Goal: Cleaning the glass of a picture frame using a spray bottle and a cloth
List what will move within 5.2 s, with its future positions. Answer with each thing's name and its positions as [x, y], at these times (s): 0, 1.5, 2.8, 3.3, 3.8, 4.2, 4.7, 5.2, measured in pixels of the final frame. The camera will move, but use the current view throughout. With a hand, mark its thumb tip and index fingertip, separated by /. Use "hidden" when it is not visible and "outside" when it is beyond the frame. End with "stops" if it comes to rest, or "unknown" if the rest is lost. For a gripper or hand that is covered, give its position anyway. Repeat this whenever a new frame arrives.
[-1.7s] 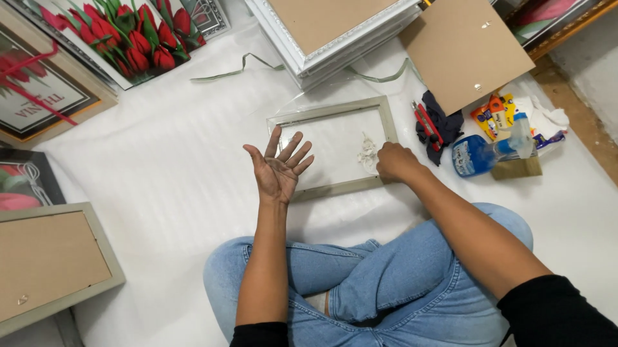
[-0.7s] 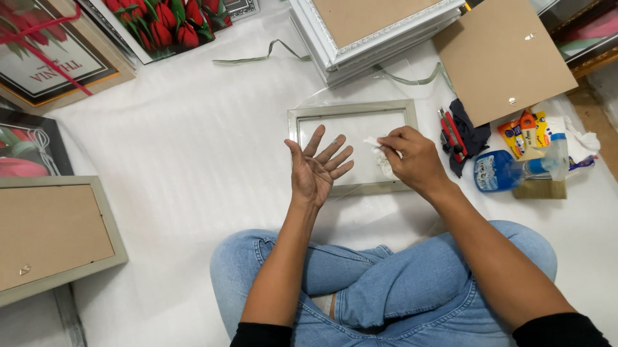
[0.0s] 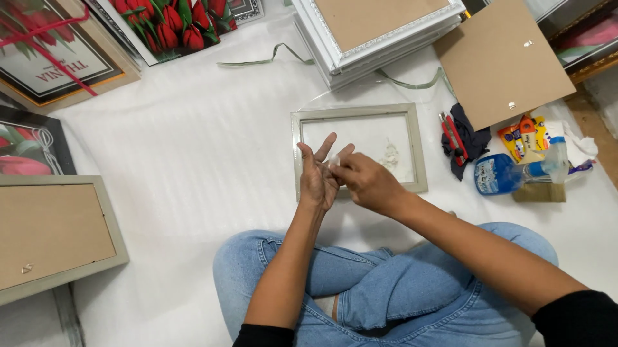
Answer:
clear glass pane: [374, 138] [375, 146] [377, 149] [382, 151] stops
small white wiping tissue: [334, 163] [396, 144] [334, 160] [351, 142] [379, 120] [451, 96] [443, 99] [347, 141]
left hand: [294, 143]/[333, 134] [290, 145]/[331, 133] [303, 159]/[337, 150] [315, 163]/[347, 157] [319, 161]/[358, 152] [313, 159]/[354, 149] [316, 162]/[356, 153] [318, 173]/[353, 179]
right hand: [341, 173]/[330, 170] [398, 150]/[394, 149] [340, 168]/[337, 169] [348, 153]/[346, 156] [376, 136]/[372, 137] [448, 106]/[448, 103] [444, 111]/[440, 110] [347, 152]/[344, 149]

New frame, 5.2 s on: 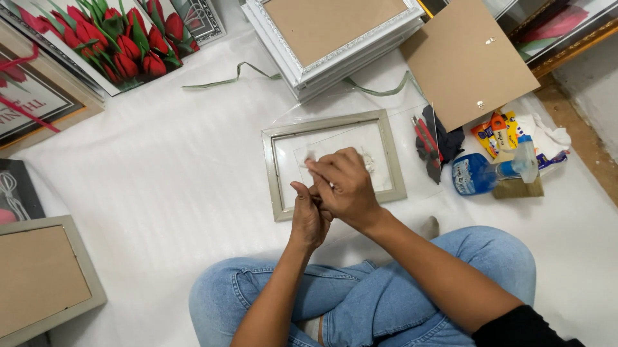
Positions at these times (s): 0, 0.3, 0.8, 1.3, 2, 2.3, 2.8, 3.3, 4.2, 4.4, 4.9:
clear glass pane: [354, 160] [349, 162] [346, 158] [341, 156] [331, 144] [325, 146] [320, 145] [325, 145] [343, 159] [349, 161] [344, 157]
small white wiping tissue: [310, 158] [414, 95] [361, 122] [324, 154] [392, 108] [287, 205] [306, 180] [347, 147] [386, 115] [359, 133] [408, 106]
left hand: [292, 189]/[329, 191] [274, 182]/[320, 167] [272, 175]/[317, 161] [260, 176]/[305, 157] [241, 169]/[284, 147] [235, 172]/[276, 148] [233, 169]/[272, 145] [236, 168]/[278, 145] [261, 175]/[305, 157] [272, 175]/[316, 160] [267, 172]/[312, 160]
right hand: [312, 169]/[309, 167] [415, 109]/[413, 107] [367, 137]/[363, 137] [328, 162]/[328, 163] [393, 119]/[393, 118] [292, 219]/[290, 222] [310, 192]/[308, 192] [346, 158]/[345, 158] [384, 125]/[384, 124] [354, 147]/[351, 150] [403, 119]/[404, 116]

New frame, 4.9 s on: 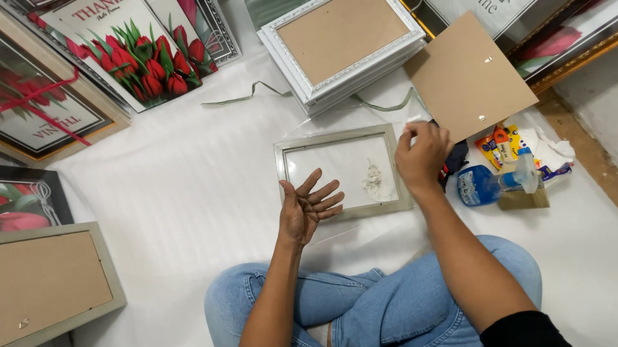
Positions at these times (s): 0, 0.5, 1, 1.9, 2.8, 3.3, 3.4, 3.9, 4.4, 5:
clear glass pane: [350, 169] [353, 176] [349, 188] [336, 189] [346, 211] [344, 209] [344, 200] [333, 202] [379, 190] [385, 209]
small white wiping tissue: [410, 120] [382, 131] [348, 201] [317, 207] [371, 158] [406, 141] [424, 143] [399, 183] [438, 178] [355, 230]
left hand: [277, 182]/[319, 171] [276, 186]/[316, 173] [256, 194]/[301, 172] [253, 196]/[295, 177] [259, 223]/[304, 203] [249, 224]/[294, 205] [237, 224]/[285, 206] [217, 207]/[269, 193] [328, 223]/[300, 188] [305, 232]/[324, 201]
right hand: [405, 133]/[406, 130] [383, 143]/[384, 142] [352, 212]/[350, 211] [310, 224]/[310, 222] [365, 167]/[363, 167] [404, 151]/[404, 149] [423, 148]/[425, 144] [423, 186]/[406, 181] [443, 192]/[453, 187] [342, 267]/[333, 250]

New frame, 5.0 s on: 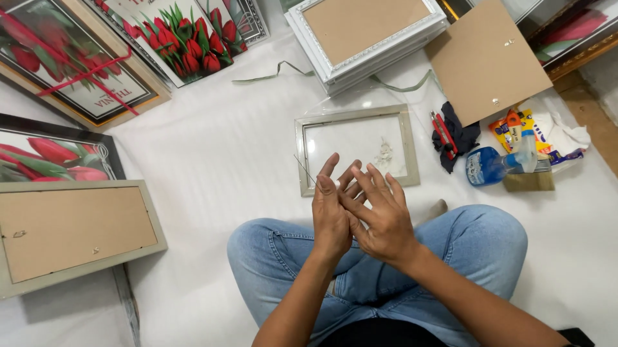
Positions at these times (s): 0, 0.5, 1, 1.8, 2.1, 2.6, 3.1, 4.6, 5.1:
clear glass pane: [386, 162] [370, 165] [374, 165] [374, 166] [374, 163] [357, 166] [358, 167] [370, 184] [374, 185]
small white wiping tissue: [359, 178] [354, 191] [335, 185] [377, 168] [337, 201] [415, 149] [400, 166] [427, 141] [397, 147]
left hand: [315, 176]/[335, 156] [295, 165]/[329, 151] [309, 165]/[338, 150] [298, 164]/[332, 149] [295, 164]/[329, 148] [275, 167]/[311, 155] [275, 167]/[312, 154] [292, 180]/[329, 166] [289, 186]/[333, 168]
right hand: [345, 208]/[339, 195] [363, 199]/[362, 198] [331, 200]/[338, 185] [380, 174]/[377, 173] [344, 208]/[341, 205] [415, 158]/[414, 151] [400, 165]/[401, 166] [423, 141]/[427, 140] [401, 146]/[403, 150]

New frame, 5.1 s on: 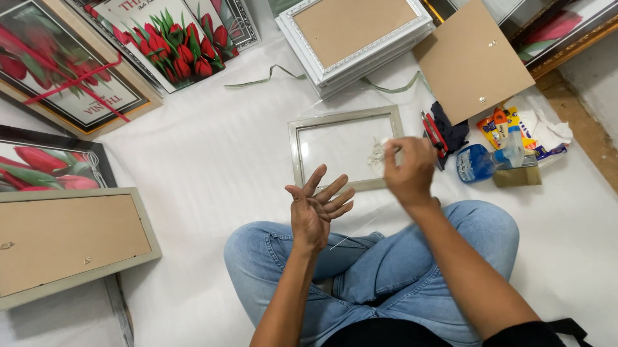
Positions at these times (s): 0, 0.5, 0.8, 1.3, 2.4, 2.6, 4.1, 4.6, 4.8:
clear glass pane: [364, 182] [367, 185] [365, 183] [360, 181] [364, 172] [366, 170] [370, 168] [367, 163] [367, 158]
small white wiping tissue: [385, 145] [373, 143] [345, 161] [386, 137] [319, 155] [318, 153] [424, 103] [424, 101] [383, 124]
left hand: [281, 186]/[324, 167] [289, 186]/[329, 169] [289, 186]/[328, 168] [283, 191]/[323, 174] [307, 176]/[345, 181] [316, 174]/[343, 191] [316, 186]/[327, 168] [313, 181]/[327, 164] [306, 180]/[334, 161]
right hand: [389, 144]/[391, 148] [373, 145]/[375, 150] [346, 159]/[347, 167] [383, 133]/[383, 135] [315, 159]/[317, 156] [310, 157]/[315, 156] [419, 100]/[424, 107] [422, 101]/[428, 108] [381, 122]/[385, 128]

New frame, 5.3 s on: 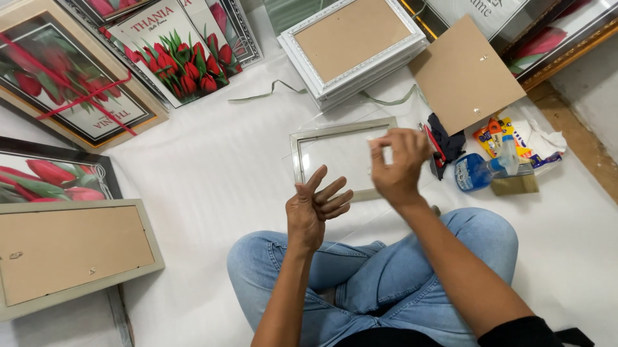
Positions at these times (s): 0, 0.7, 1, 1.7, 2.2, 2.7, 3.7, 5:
clear glass pane: [362, 167] [364, 165] [358, 164] [351, 160] [348, 160] [355, 165] [358, 188] [341, 163]
small white wiping tissue: [372, 142] [358, 186] [404, 149] [419, 150] [346, 205] [340, 204] [401, 145] [391, 132]
left hand: [293, 181]/[323, 169] [289, 178]/[320, 163] [286, 179]/[317, 163] [275, 176]/[305, 159] [275, 177]/[305, 161] [286, 180]/[315, 166] [287, 195]/[316, 184] [266, 157]/[297, 153]
right hand: [373, 140]/[379, 145] [353, 182]/[355, 184] [406, 150]/[406, 154] [420, 152]/[422, 154] [349, 208]/[348, 207] [341, 207]/[340, 210] [398, 147]/[401, 147] [392, 132]/[394, 132]

